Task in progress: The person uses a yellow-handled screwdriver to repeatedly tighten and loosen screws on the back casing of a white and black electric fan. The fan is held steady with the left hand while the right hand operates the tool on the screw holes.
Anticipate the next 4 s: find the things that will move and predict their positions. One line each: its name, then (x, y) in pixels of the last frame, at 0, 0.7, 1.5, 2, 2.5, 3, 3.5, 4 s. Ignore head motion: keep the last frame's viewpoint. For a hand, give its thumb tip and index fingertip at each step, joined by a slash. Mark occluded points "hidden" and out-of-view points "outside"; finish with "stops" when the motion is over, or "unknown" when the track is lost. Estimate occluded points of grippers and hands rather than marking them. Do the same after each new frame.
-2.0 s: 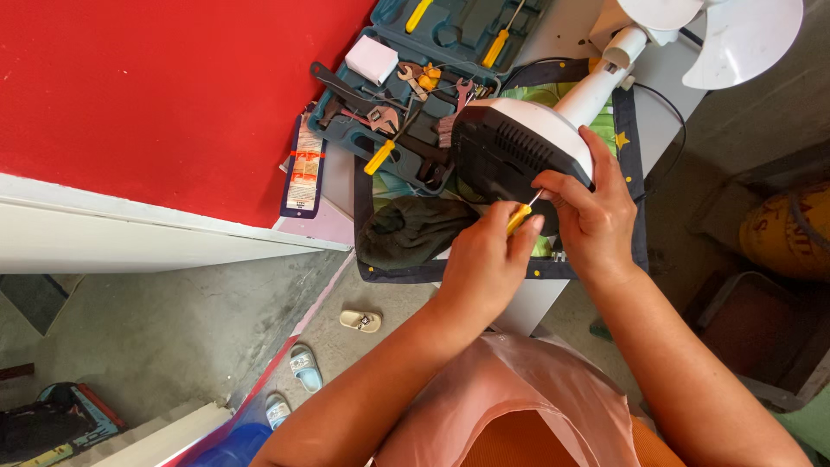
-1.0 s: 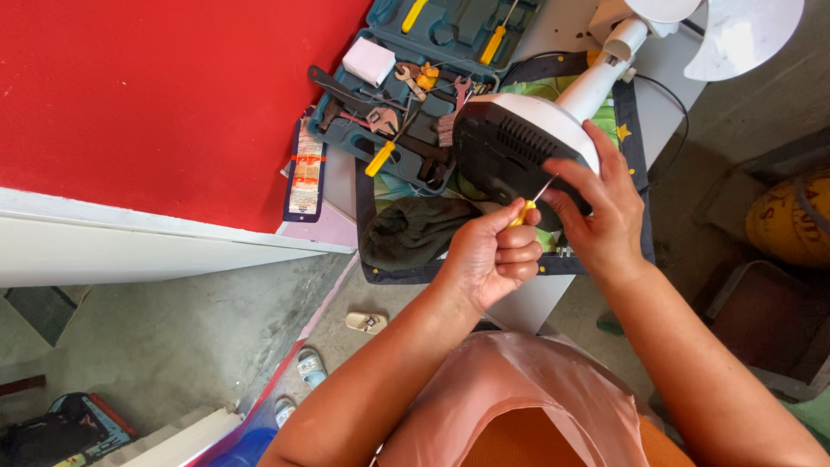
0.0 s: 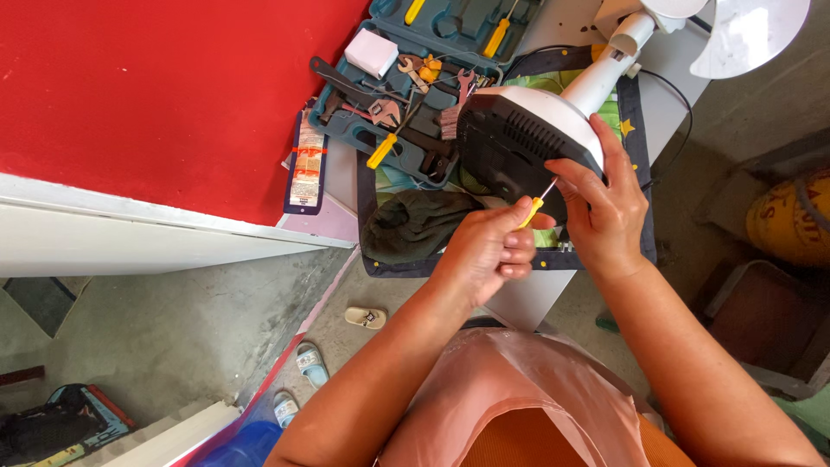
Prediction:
white and black electric fan: (556, 117) (565, 115) (563, 120) (578, 120) (571, 118) (563, 115) (530, 98) (534, 110)
small thin yellow screwdriver: (536, 205) (549, 200) (553, 208) (559, 199) (563, 203) (545, 189) (532, 203) (540, 215)
left hand: (532, 203)/(546, 218) (546, 202)/(554, 215) (541, 201)/(551, 221) (556, 200)/(552, 204) (562, 204)/(548, 201) (546, 194)/(536, 194) (545, 200)/(539, 196) (547, 218)/(538, 202)
right hand: (557, 176)/(555, 163) (561, 176)/(603, 137) (559, 201)/(604, 131) (571, 203)/(597, 178) (588, 224)/(639, 183) (548, 198)/(589, 132) (528, 198)/(570, 147) (564, 213)/(604, 154)

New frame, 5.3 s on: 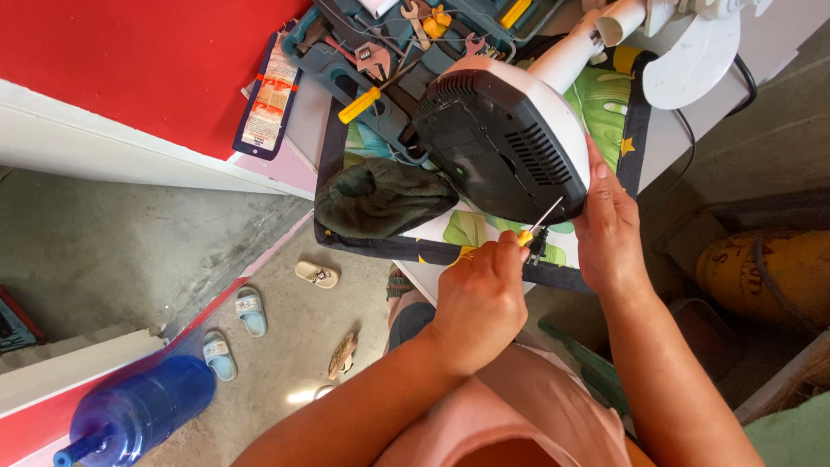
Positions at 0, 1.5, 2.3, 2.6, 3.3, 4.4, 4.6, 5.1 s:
white and black electric fan: (529, 104) (543, 99) (540, 101) (543, 102) (541, 106) (537, 96) (527, 100) (519, 90)
left hand: (526, 256)/(513, 235) (507, 218)/(513, 246) (507, 249)/(505, 255) (517, 244)/(523, 266) (512, 244)/(521, 264) (537, 255)/(523, 233) (524, 248)/(511, 244) (528, 234)/(511, 244)
right hand: (603, 167)/(577, 137) (541, 213)/(543, 205) (543, 211)/(544, 200) (533, 211)/(544, 203) (530, 215)/(545, 207) (553, 201)/(558, 195) (543, 202)/(590, 179) (546, 199)/(591, 168)

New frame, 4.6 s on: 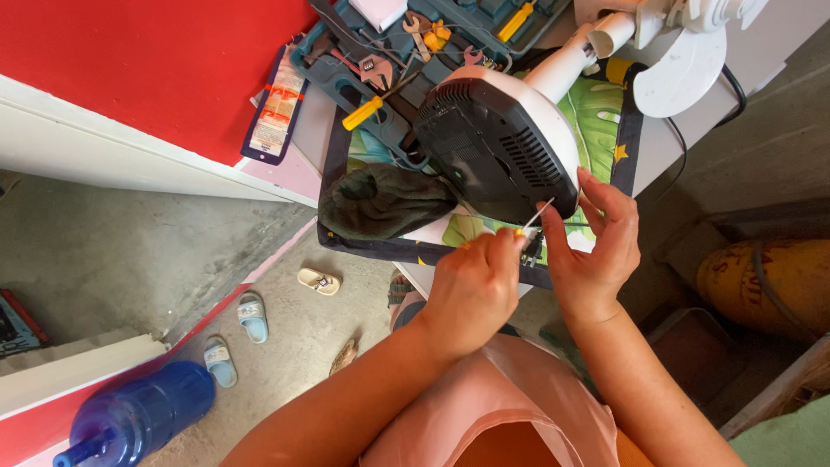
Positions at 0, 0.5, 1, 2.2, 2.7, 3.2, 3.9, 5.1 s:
white and black electric fan: (529, 106) (522, 97) (517, 92) stops
small thin yellow screwdriver: (523, 230) (526, 222) (467, 229) (456, 220) stops
large yellow screwdriver: (379, 101) (379, 101) (379, 101) (370, 90) (413, 163) (422, 167) (437, 157) (455, 163)
left hand: (522, 246)/(511, 242) (528, 232)/(510, 241) (453, 238)/(452, 228) (373, 98)/(363, 97) (415, 189)/(408, 171) (426, 196)/(415, 178) (442, 184)/(429, 164) (448, 167)/(444, 196)
right hand: (542, 203)/(587, 182) (544, 201)/(588, 171) (522, 208)/(579, 158) (514, 200)/(571, 167) (518, 153)/(560, 114) (522, 154)/(559, 117) (518, 159)/(551, 122) (503, 156)/(532, 101)

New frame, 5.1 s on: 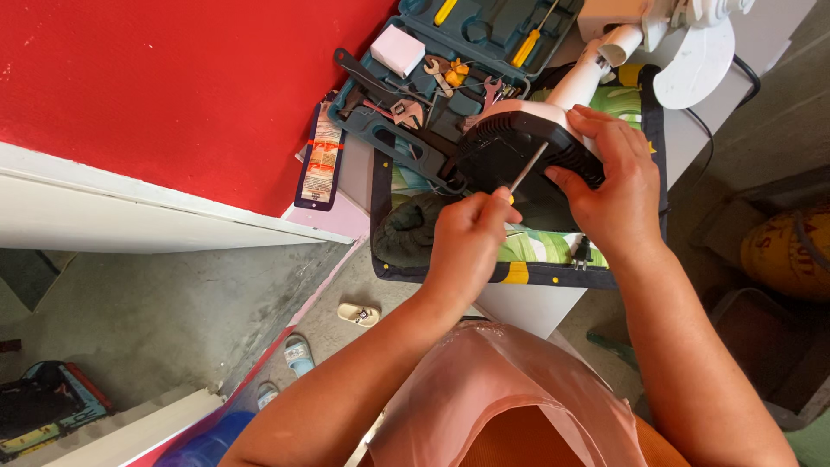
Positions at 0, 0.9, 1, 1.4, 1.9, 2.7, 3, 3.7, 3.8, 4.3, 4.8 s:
left hand: (502, 193)/(501, 220) (502, 186)/(504, 199) (496, 185)/(505, 198) (514, 222)/(494, 193) (502, 196)/(513, 204) (507, 205)/(514, 209) (523, 212)/(503, 192) (524, 210)/(504, 190) (524, 218)/(504, 196) (506, 193)/(511, 202) (498, 190)/(514, 214)
right hand: (550, 174)/(573, 122) (550, 171)/(574, 114) (544, 176)/(564, 113) (530, 170)/(535, 152) (523, 169)/(531, 146) (522, 168)/(532, 150) (524, 161)/(539, 148) (528, 161)/(542, 152) (528, 160)/(543, 148) (524, 162)/(542, 153) (524, 163)/(541, 147)

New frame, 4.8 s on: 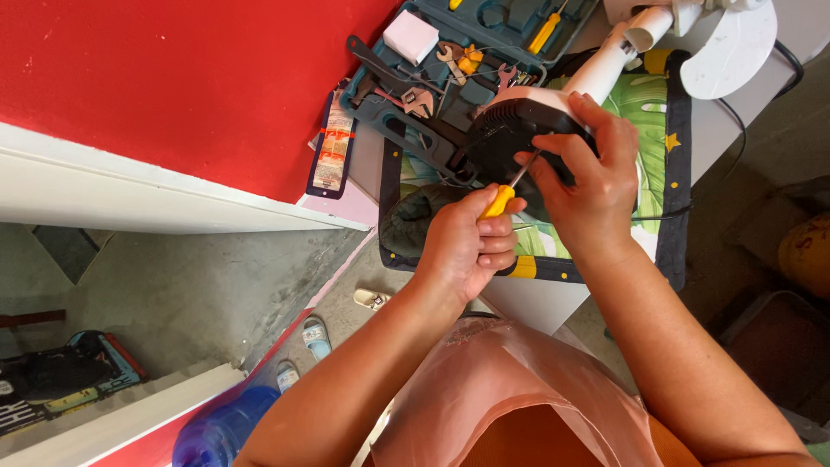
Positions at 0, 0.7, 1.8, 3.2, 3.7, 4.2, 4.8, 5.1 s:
white and black electric fan: (560, 101) (556, 101) (588, 108) (588, 108) (588, 108) (588, 108) (582, 110) (581, 103)
left hand: (499, 186)/(517, 211) (507, 183)/(509, 196) (494, 182)/(513, 204) (484, 189)/(505, 214) (515, 216)/(499, 205) (517, 214)/(495, 198) (525, 208)/(508, 186) (516, 192)/(519, 198)
right hand: (528, 158)/(544, 142) (535, 153)/(546, 143) (562, 193)/(545, 178) (542, 164)/(528, 156) (538, 156)/(529, 165) (540, 156)/(532, 159) (584, 134)/(599, 98) (588, 137)/(603, 98)

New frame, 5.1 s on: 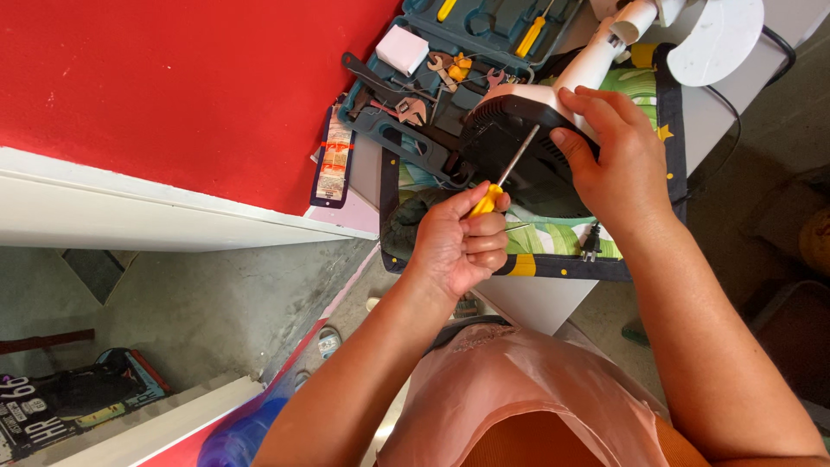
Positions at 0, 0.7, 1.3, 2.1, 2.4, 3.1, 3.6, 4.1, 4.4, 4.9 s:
left hand: (493, 191)/(499, 197) (492, 179)/(506, 194) (495, 196)/(487, 182) (513, 185)/(504, 183) (506, 184)/(495, 173) (494, 187)/(478, 168) (508, 181)/(479, 174) (499, 185)/(479, 178) (501, 172)/(477, 180) (501, 168)/(481, 166)
right hand: (556, 133)/(566, 95) (554, 134)/(566, 104) (557, 149)/(561, 108) (558, 151)/(560, 112) (565, 152)/(564, 113) (558, 149)/(561, 110) stops

